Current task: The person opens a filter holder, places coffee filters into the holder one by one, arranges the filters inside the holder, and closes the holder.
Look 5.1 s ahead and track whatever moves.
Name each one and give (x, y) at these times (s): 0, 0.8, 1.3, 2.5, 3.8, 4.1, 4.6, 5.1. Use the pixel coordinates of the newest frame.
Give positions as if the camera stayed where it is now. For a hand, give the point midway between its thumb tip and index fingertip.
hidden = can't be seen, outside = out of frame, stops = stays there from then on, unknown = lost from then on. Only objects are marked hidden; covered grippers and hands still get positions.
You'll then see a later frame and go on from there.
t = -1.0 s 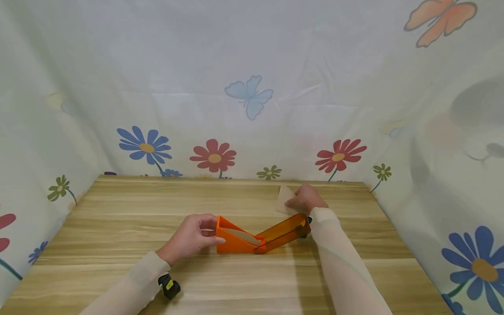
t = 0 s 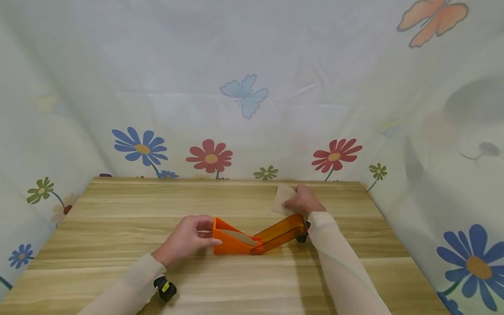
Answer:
brown paper coffee filter: (285, 200) (288, 195) (283, 188) (250, 212) (237, 226) (237, 228) (236, 232) (236, 233)
right hand: (291, 198) (293, 193) (285, 188) (256, 210) (242, 226) (241, 229) (242, 233) (244, 236)

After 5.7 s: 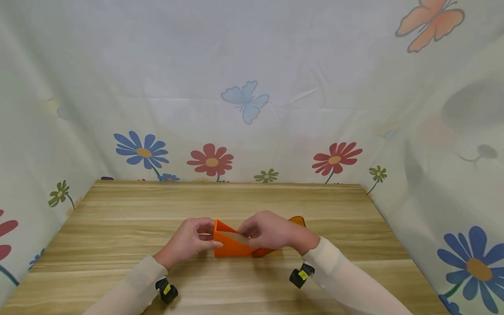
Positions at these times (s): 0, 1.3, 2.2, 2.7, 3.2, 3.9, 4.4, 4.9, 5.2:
right hand: (246, 239) (306, 226) (288, 219) (275, 217) (261, 218) (239, 221) (230, 223) (226, 225) (226, 225)

